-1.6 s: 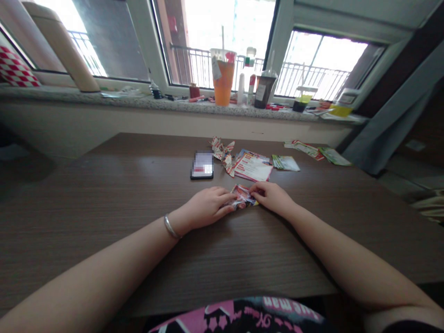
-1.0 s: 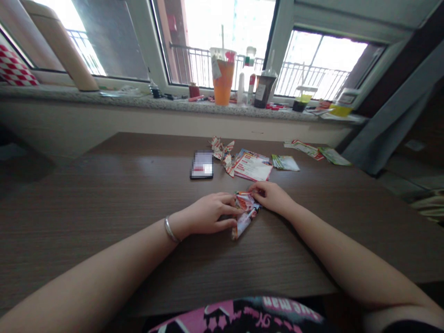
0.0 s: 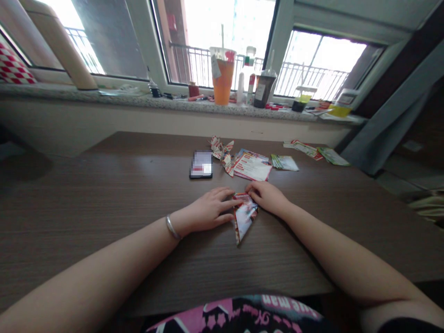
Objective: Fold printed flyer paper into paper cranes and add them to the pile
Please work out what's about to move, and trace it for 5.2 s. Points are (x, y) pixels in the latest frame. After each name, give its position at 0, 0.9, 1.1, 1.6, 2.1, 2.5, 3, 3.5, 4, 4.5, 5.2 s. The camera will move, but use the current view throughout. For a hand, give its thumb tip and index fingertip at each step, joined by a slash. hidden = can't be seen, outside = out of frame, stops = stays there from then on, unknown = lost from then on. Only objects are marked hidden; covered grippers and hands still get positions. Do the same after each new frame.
colorful printed flyer sheet: (244, 216) (238, 219) (237, 219) (232, 219) (229, 209) (237, 194) (236, 197) (234, 198) (230, 214) (232, 216) (227, 213)
left hand: (235, 218)/(245, 203) (231, 201)/(233, 195) (232, 200)/(232, 195) (231, 198)/(231, 195) (231, 194)/(229, 184) (233, 203)/(233, 180) (232, 191)/(232, 191) (229, 190)/(229, 189) (232, 194)/(230, 196) (229, 199)/(228, 201) (221, 194)/(219, 197)
right hand: (251, 193)/(246, 194) (244, 194)/(242, 197) (243, 194)/(241, 196) (238, 199)/(235, 198) (241, 195)/(239, 195) (244, 189)/(242, 191) (241, 192)/(239, 192) (240, 192)/(239, 193) (239, 198)/(238, 199) (239, 200)/(238, 202) (236, 207)/(231, 206)

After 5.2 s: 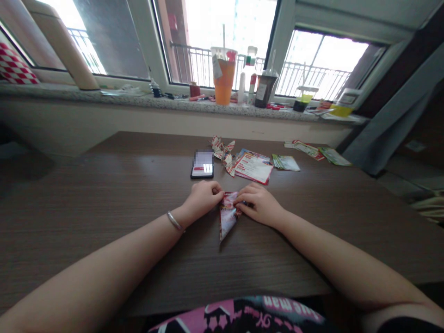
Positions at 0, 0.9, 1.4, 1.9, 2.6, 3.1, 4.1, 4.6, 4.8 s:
colorful printed flyer sheet: (229, 212) (227, 209) (227, 207) (227, 205) (225, 205) (226, 204) (232, 199) stops
left hand: (223, 193)/(221, 197) (220, 192)/(216, 196) stops
right hand: (237, 206)/(233, 206) (235, 210)/(237, 211) (239, 213)/(241, 215) (242, 216)/(238, 216) (243, 226)/(229, 218) (242, 221)/(231, 217) (237, 203)/(243, 205) (237, 205)/(242, 205) (236, 209)/(242, 205)

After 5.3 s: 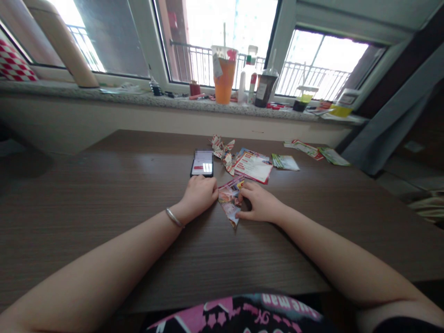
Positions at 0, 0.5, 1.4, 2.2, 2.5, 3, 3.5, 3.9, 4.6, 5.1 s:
left hand: (218, 189)/(213, 192) (218, 189)/(213, 191) (217, 188)/(215, 187) (233, 213)/(232, 199) stops
right hand: (237, 217)/(240, 205) (236, 223)/(239, 206) (236, 223)/(237, 208) (240, 203)/(241, 202) (244, 199)/(245, 197) (246, 193)/(250, 192) (247, 189)/(253, 186) (248, 189)/(253, 183) (242, 213)/(238, 210) (252, 192)/(250, 189)

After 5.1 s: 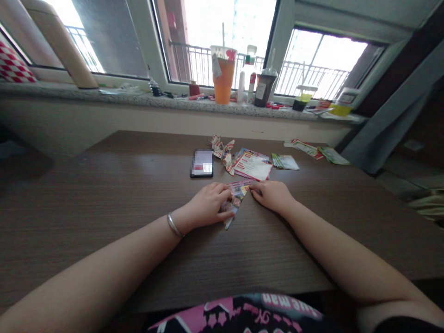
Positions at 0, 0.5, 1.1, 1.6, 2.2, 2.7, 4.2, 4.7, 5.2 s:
colorful printed flyer sheet: (237, 197) (236, 192) stops
left hand: (232, 214)/(233, 200) (229, 206)/(238, 211) (229, 200)/(230, 199) (229, 200)/(232, 196) (231, 197)/(227, 199) (232, 197)/(228, 199) (223, 192)/(222, 193) (230, 195)/(230, 196) (227, 196)/(228, 196)
right hand: (252, 191)/(249, 189) (253, 189)/(252, 184) (244, 199)/(239, 195) (243, 198)/(239, 197) (242, 196)/(242, 197) (243, 197)/(242, 198) (248, 192)/(248, 190) (242, 194)/(242, 196) (242, 197)/(241, 198)

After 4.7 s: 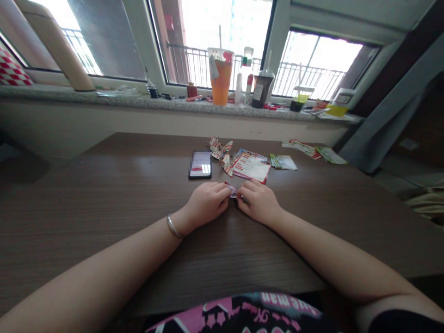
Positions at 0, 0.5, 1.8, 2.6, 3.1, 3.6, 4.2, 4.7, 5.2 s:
colorful printed flyer sheet: (233, 191) (233, 192) (238, 188) (230, 198) (234, 203) (237, 208) (239, 202) (235, 206) (233, 206)
left hand: (227, 198)/(228, 199) (225, 199)/(226, 198) (207, 187)/(206, 189) (222, 200)/(227, 194) (222, 201)/(230, 200) (223, 202)/(233, 194) (225, 207)/(235, 209) (226, 215)/(236, 195) (228, 217)/(233, 196)
right hand: (240, 197)/(239, 199) (240, 199)/(239, 200) (255, 194)/(253, 195) (247, 198)/(246, 200) (250, 197)/(243, 197) (247, 202)/(239, 202) (242, 203)/(238, 193) (241, 205)/(240, 203) (241, 218)/(238, 205)

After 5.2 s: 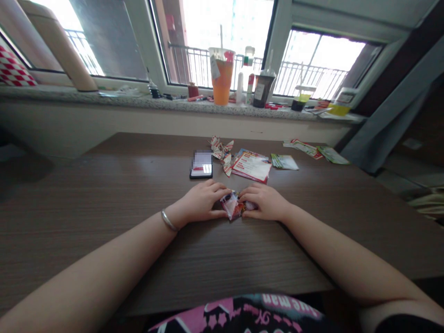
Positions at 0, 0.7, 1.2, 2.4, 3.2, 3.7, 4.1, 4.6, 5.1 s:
colorful printed flyer sheet: (234, 204) (234, 203) (238, 197) (239, 194) (238, 197) (235, 201) (234, 198) (234, 194) (235, 186)
left hand: (229, 216)/(234, 194) (225, 200)/(229, 193) (224, 200)/(224, 176) (226, 201)/(234, 203) (229, 220)/(238, 203) (214, 209)/(229, 203) (214, 210)/(231, 199) (217, 201)/(222, 198) (223, 192)/(217, 191)
right hand: (242, 217)/(239, 204) (245, 203)/(242, 203) (248, 191)/(251, 192) (254, 191)/(243, 185) (249, 198)/(242, 192) (247, 221)/(235, 198) (245, 210)/(237, 203) (246, 201)/(240, 202) (249, 191)/(247, 182)

